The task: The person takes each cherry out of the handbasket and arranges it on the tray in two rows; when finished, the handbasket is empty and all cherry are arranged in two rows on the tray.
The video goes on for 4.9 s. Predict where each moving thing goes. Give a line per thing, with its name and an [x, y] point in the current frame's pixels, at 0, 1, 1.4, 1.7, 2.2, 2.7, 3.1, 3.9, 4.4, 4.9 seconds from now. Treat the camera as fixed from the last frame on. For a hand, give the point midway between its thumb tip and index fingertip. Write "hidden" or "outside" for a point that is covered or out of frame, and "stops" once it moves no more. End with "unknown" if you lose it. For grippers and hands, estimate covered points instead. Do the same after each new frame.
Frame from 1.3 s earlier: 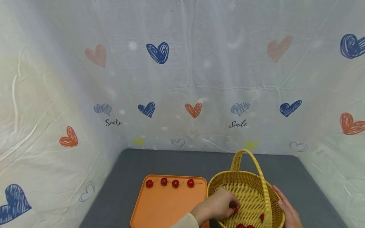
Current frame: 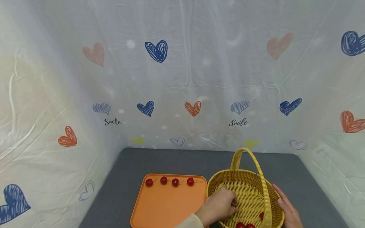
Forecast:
red cherry: [233, 204] [234, 200] [236, 199] [220, 197] [183, 197] [148, 200] [145, 201] [142, 207] stops
left hand: [237, 210] [238, 206] [240, 201] [224, 198] [187, 198] [152, 202] [148, 206] [143, 212] [157, 203] [193, 203]

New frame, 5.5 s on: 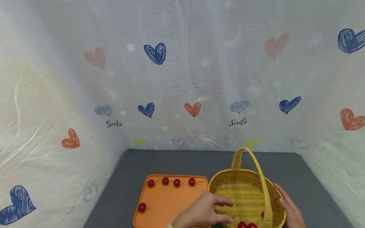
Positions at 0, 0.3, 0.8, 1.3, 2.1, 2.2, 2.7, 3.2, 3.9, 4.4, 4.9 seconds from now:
red cherry: [242, 225] [242, 225] [243, 225] [244, 213] [246, 210] [242, 209] [240, 207] [239, 206] [242, 208] [247, 210] [246, 206]
left hand: [233, 213] [243, 217] [247, 227] [246, 213] [248, 215] [247, 216] [242, 209] [240, 209] [244, 214] [249, 212] [247, 206]

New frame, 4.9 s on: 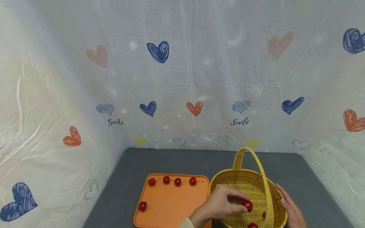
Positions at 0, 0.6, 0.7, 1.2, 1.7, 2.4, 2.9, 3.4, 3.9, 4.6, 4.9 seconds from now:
red cherry: [248, 206] [211, 206] [200, 206] [167, 203] [164, 207] stops
left hand: [249, 206] [211, 204] [201, 205] [169, 206] [164, 210] [164, 209] [184, 202] [215, 205] [239, 209] [257, 224] outside

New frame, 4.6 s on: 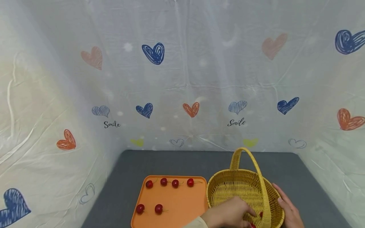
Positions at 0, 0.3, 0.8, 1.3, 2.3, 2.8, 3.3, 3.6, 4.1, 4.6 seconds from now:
red cherry: [252, 225] [252, 225] [245, 212] [239, 208] [221, 196] [192, 197] [175, 204] [174, 206] stops
left hand: [255, 224] outside [246, 213] [241, 209] [223, 197] [194, 198] [178, 206] [176, 209] stops

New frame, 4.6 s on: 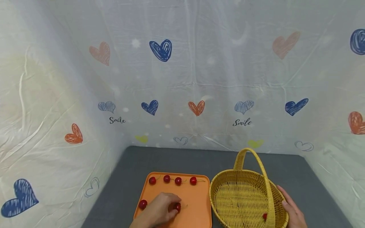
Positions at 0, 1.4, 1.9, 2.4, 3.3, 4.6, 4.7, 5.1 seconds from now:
red cherry: [265, 217] [265, 217] [264, 219] [262, 220] [246, 209] [226, 197] [217, 195] [193, 197]
left hand: [179, 209] [261, 204] [268, 224] [262, 227] [247, 211] [228, 196] [219, 195] [195, 198]

